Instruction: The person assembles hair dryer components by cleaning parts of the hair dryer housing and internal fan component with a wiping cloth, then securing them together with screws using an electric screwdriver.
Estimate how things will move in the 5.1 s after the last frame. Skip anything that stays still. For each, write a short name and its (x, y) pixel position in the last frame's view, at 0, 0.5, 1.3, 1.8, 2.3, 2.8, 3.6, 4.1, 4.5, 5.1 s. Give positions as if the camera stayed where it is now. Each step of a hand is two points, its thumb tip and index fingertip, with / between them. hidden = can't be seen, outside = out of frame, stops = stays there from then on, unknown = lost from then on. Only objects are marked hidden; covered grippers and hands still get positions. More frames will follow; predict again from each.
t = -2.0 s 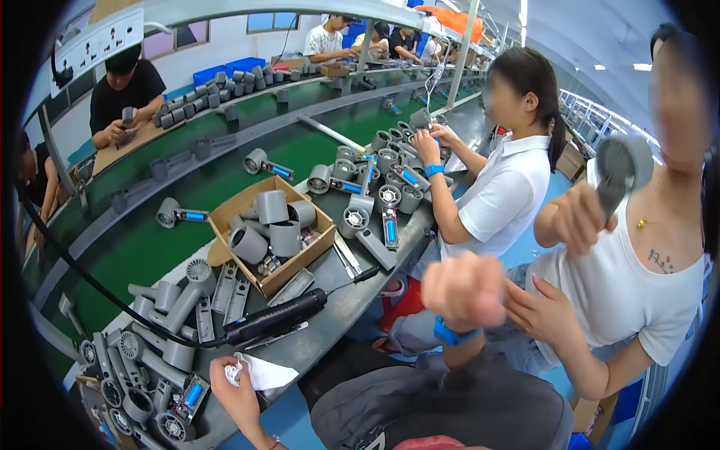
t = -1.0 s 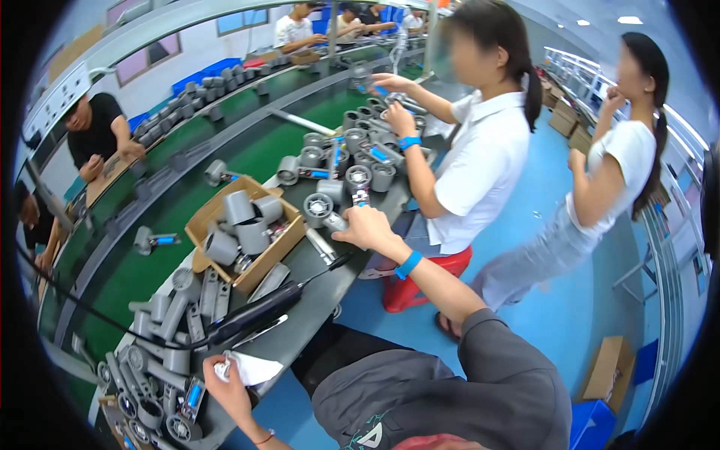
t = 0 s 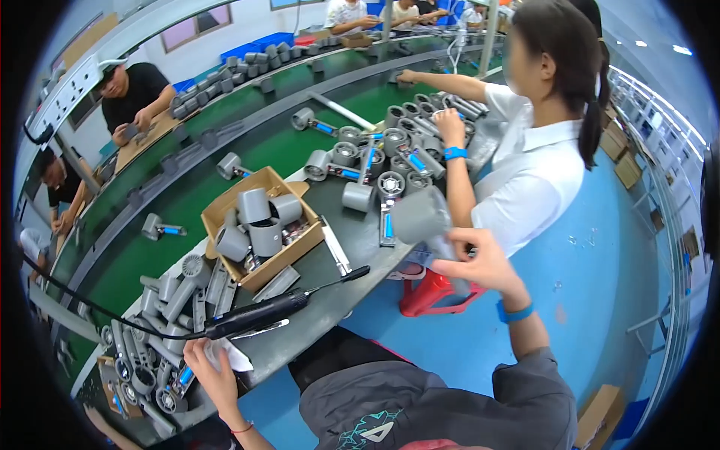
white wiping cloth: (229, 355) (221, 363) (215, 364) stops
gray hair dryer with closed handle: (433, 231) (356, 175) (348, 229) stops
black corded electric screwdriver: (258, 315) (258, 315) (258, 315) (258, 315) (258, 315) (253, 326) (275, 290) (267, 325) stops
open gray hair dryer with blue battery: (388, 202) (388, 202) (388, 202) (388, 202) (388, 202) (388, 202) (388, 202) (393, 205) (442, 236) (408, 167)
left hand: (219, 355)/(205, 344) (206, 370)/(198, 365) (265, 360)/(265, 359) (300, 348)/(292, 342) (281, 348)/(282, 347) (310, 341)/(311, 334) (290, 306)/(283, 280) (260, 333)/(269, 317) (266, 338)/(273, 322) (276, 342)/(285, 323)
right hand: (433, 265)/(452, 259) (361, 197)/(388, 196) (346, 219)/(355, 215) (106, 29)/(116, 22) (112, 25)/(117, 22) (301, 327)/(281, 301) (316, 327)/(309, 300) (386, 227)/(402, 215) (414, 252)/(420, 227) (419, 211)/(400, 209)

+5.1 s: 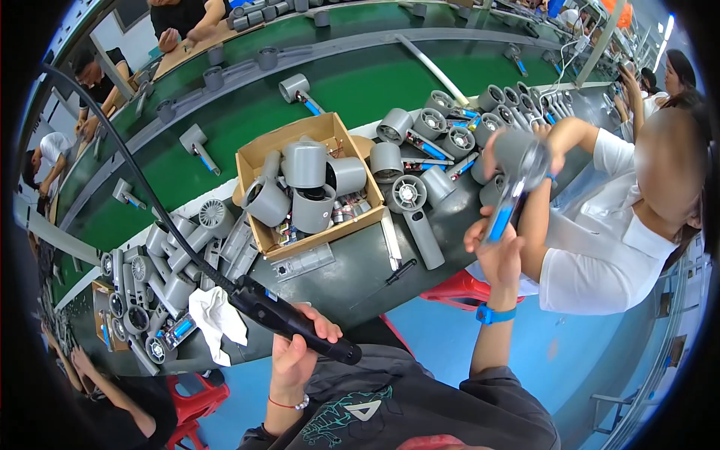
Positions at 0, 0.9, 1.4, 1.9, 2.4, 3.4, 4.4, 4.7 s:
black corded electric screwdriver: (294, 321) (350, 358) (370, 377) (362, 358) (373, 359) (367, 343) (355, 348) (363, 349)
open gray hair dryer with blue battery: (514, 180) (364, 255) (268, 315) (242, 328) (241, 337) stops
left hand: (296, 341)/(310, 311) (405, 385)/(419, 356) (410, 408)/(427, 375) (405, 389)/(423, 355) (413, 392)/(435, 347) (413, 375)/(422, 352) (398, 377)/(403, 349) (400, 381)/(409, 347)
right hand: (500, 229)/(477, 214) (413, 249)/(408, 241) (300, 316)/(299, 300) (286, 323)/(276, 302) (290, 296)/(289, 290) (283, 312)/(281, 307) (274, 315)/(269, 310) (278, 313)/(271, 305)

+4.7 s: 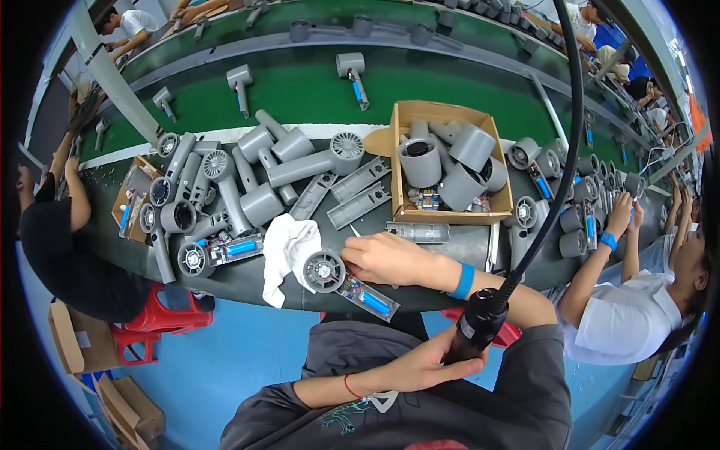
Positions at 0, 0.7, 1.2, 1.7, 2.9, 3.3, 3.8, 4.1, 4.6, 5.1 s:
black corded electric screwdriver: (475, 328) (466, 322) (463, 322) (459, 322) (506, 305) (485, 305) (481, 323) (466, 316) (431, 298) (429, 297)
open gray hair dryer with blue battery: (344, 283) (344, 283) (344, 283) (344, 283) (344, 283) (323, 274) (346, 295) (342, 307) (358, 319) (244, 306)
left hand: (475, 370)/(491, 342) (471, 361)/(484, 339) (468, 359)/(481, 337) (467, 359)/(477, 336) (403, 327)/(382, 289) (358, 296)/(340, 281) (344, 303)/(326, 271) (334, 315)/(320, 286) (298, 304)/(355, 321) (269, 322)/(263, 336)
right hand: (358, 271)/(354, 261) (358, 273)/(357, 265) (369, 265)/(365, 260) (385, 200)/(379, 191) (554, 319)/(508, 278) (532, 313)/(479, 278) (511, 337)/(463, 297) (474, 337)/(435, 293) (410, 317)/(411, 284) (407, 318)/(409, 286)

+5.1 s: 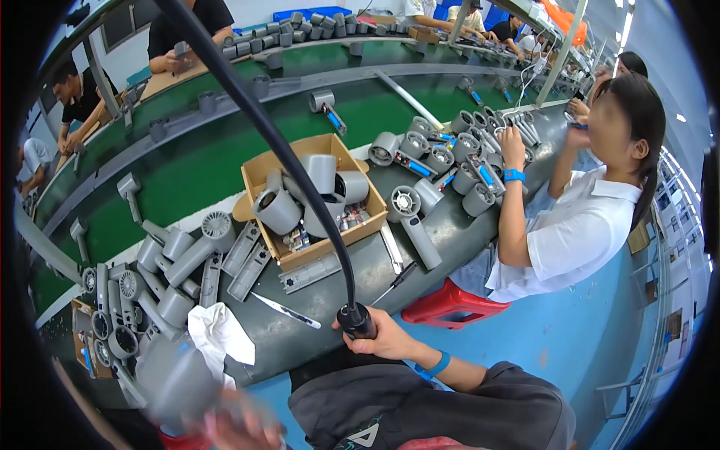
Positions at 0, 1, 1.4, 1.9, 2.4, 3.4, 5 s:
black corded electric screwdriver: (357, 322) (361, 319) (360, 318) (365, 315) (321, 317) hidden (336, 309)
open gray hair dryer with blue battery: (191, 394) (181, 352) hidden outside (330, 448) (405, 270) (293, 382)
left hand: (231, 404)/(226, 416) (154, 439)/outside unknown
right hand: (345, 350)/(335, 321) (348, 343)/(343, 319) (349, 347)/(339, 321) (350, 344)/(345, 321) (313, 340)/(319, 318) (312, 337)/(314, 311) (320, 332)/(328, 315)

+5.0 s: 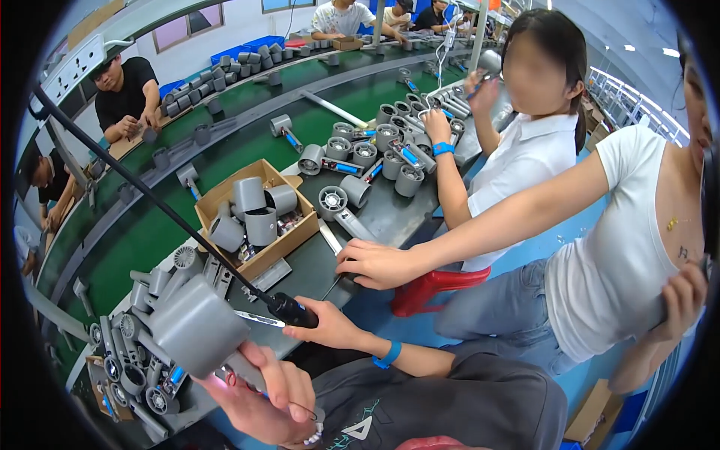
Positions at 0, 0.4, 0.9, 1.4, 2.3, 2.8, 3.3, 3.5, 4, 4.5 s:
black corded electric screwdriver: (294, 312) (298, 311) (295, 309) (293, 307) (287, 310) (287, 308) (278, 301) (291, 313) (292, 321) (293, 325)
open gray hair dryer with blue battery: (214, 346) (190, 418) (283, 320) outside hidden outside (317, 365) (329, 387) (290, 394) (257, 387)
left hand: (192, 415)/(249, 439) outside/(240, 449) (245, 325)/(311, 330) outside unknown
right hand: (283, 334)/(290, 320) (288, 331)/(296, 321) (302, 323)/(296, 313) (285, 329)/(287, 314) (279, 330)/(289, 319) (279, 330)/(288, 317) (289, 325)/(285, 304) (283, 335)/(291, 319) (283, 343)/(286, 321) (285, 346)/(287, 321)

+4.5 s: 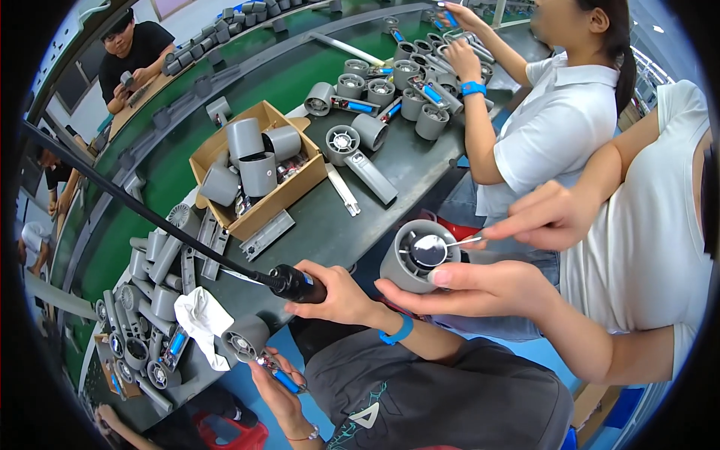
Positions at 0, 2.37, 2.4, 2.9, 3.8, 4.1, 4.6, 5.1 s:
black corded electric screwdriver: (297, 285) (303, 252) (302, 253) (300, 250) (294, 262) (298, 258) (310, 257) (305, 262)
open gray hair dryer with blue battery: (258, 351) hidden hidden hidden hidden (124, 432) hidden outside
right hand: (287, 308)/(291, 279) (291, 277)/(289, 247) (290, 278)/(288, 248) (288, 274)/(287, 248) (285, 285)/(290, 270) (287, 282)/(292, 265) (299, 282)/(302, 264) (294, 285)/(299, 269)

